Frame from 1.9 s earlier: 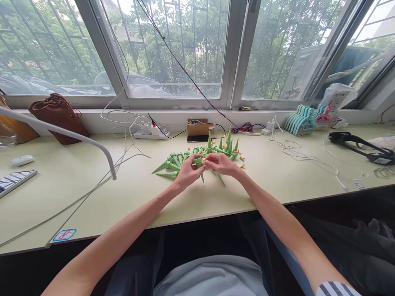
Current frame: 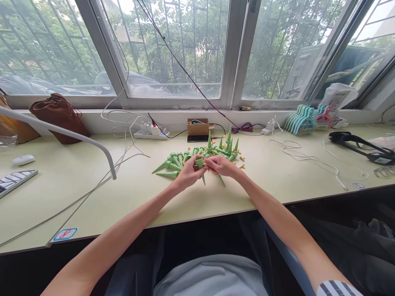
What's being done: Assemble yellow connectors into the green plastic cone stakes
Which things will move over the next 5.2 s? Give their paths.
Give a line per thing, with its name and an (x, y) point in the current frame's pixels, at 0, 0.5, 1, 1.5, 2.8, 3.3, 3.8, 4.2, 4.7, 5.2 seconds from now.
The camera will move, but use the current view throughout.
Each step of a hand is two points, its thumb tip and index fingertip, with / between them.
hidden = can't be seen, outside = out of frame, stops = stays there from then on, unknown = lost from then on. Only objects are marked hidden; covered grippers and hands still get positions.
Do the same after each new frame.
right hand: (203, 160)/(213, 170) (203, 163)/(207, 166) (204, 161)/(213, 170) (204, 163)/(208, 167) (204, 161)/(208, 166) (204, 162)/(207, 165) (205, 159)/(212, 168) (204, 162)/(208, 166) (205, 160)/(213, 168) (204, 163)/(208, 167)

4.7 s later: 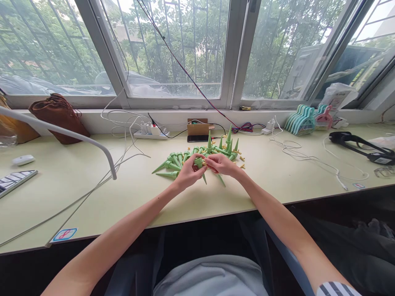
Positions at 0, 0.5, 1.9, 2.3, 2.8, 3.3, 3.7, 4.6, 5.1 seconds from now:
green plastic cone stake: (201, 166) (200, 166) (201, 166) (204, 163) (203, 161) (204, 162) (197, 165) (193, 167) (193, 167)
left hand: (210, 167)/(206, 161) (209, 167)/(206, 161) (208, 166)/(205, 161) (200, 155)/(197, 157) (207, 160)/(203, 165) (207, 165)/(204, 162) (211, 177)/(211, 182) (211, 182)/(210, 187) (210, 182)/(210, 187)
right hand: (204, 160)/(213, 168) (204, 163)/(208, 167) (205, 158)/(213, 167) (204, 163)/(208, 165) (205, 159)/(209, 159) (207, 155)/(211, 158) (209, 153)/(212, 158) (193, 157)/(194, 158) (189, 160)/(194, 159)

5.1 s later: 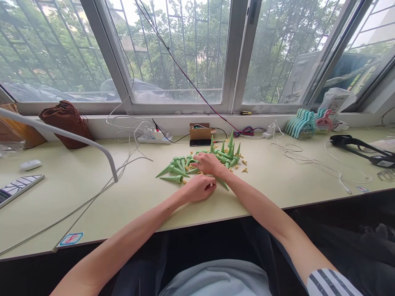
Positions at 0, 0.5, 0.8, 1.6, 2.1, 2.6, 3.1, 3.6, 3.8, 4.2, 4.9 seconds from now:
green plastic cone stake: hidden hidden hidden hidden hidden (231, 157) (232, 155) (211, 170) (209, 170) (209, 170) (208, 176)
left hand: (213, 186)/(213, 191) (214, 186)/(213, 190) (214, 186)/(214, 190) (214, 186)/(214, 190) (214, 186)/(214, 190) (214, 186)/(214, 190) (214, 184)/(214, 188) (212, 175)/(213, 164) (212, 173)/(213, 172) (208, 166)/(205, 170) (211, 171)/(205, 175)
right hand: (192, 163)/(197, 162) (209, 156)/(212, 161) (232, 156)/(232, 160) (232, 160)/(230, 163) (232, 162)/(230, 163) (231, 160)/(230, 159) (229, 158)/(229, 157) (213, 169)/(214, 169) (211, 171)/(212, 171) (212, 162)/(214, 163) (222, 157)/(222, 159)

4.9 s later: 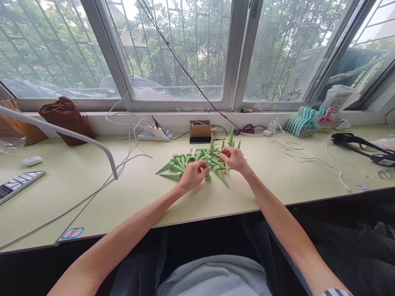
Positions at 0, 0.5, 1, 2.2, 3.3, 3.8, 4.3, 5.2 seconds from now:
green plastic cone stake: (207, 173) (207, 171) (207, 171) (206, 170) (204, 168) stops
right hand: (221, 154)/(221, 157) (230, 163)/(229, 162) (230, 169)/(230, 167) (214, 159)/(215, 161) (209, 162)/(210, 163) (210, 165)/(208, 165) (207, 164)/(211, 167) (206, 164)/(210, 168)

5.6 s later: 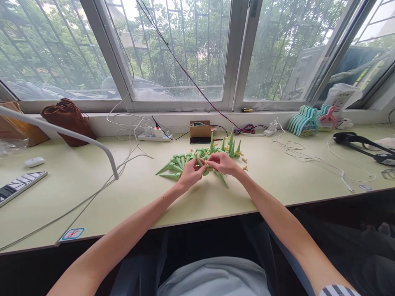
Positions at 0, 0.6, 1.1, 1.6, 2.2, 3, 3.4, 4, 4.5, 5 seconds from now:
left hand: (210, 166)/(204, 166) (209, 165)/(203, 165) (208, 166)/(203, 165) (206, 168)/(206, 167) (205, 167)/(205, 161) (205, 158)/(201, 160) (208, 164)/(202, 161) (208, 164)/(202, 161) (206, 164)/(203, 162) (199, 154)/(202, 167)
right hand: (207, 163)/(209, 166) (207, 163)/(210, 166) (207, 163)/(209, 166) (207, 163)/(210, 167) (208, 160)/(212, 163) (207, 157)/(211, 161) (207, 159)/(212, 163) (207, 161)/(212, 164) (207, 159)/(212, 163) (209, 153)/(214, 159)

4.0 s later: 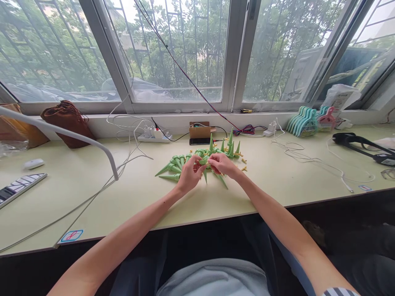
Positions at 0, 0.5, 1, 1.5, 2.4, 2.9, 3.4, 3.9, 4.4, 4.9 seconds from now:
left hand: (207, 165)/(202, 162) (206, 165)/(203, 163) (199, 155)/(201, 168) (203, 157)/(204, 171) (208, 164)/(202, 170) (208, 169)/(207, 168) (207, 165)/(203, 160) (205, 158)/(206, 172) (211, 168)/(202, 168) (208, 163)/(201, 165)

